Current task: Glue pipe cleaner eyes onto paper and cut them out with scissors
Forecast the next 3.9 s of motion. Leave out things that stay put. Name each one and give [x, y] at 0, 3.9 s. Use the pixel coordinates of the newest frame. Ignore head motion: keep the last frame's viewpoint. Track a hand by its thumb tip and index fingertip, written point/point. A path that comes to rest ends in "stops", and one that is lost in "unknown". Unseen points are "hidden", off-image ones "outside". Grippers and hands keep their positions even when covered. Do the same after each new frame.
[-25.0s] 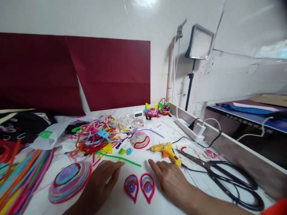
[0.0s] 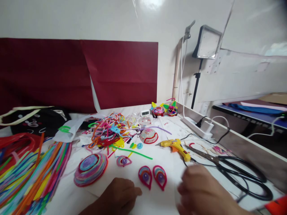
left hand: [133, 192]/[142, 196] [131, 186]/[140, 186]

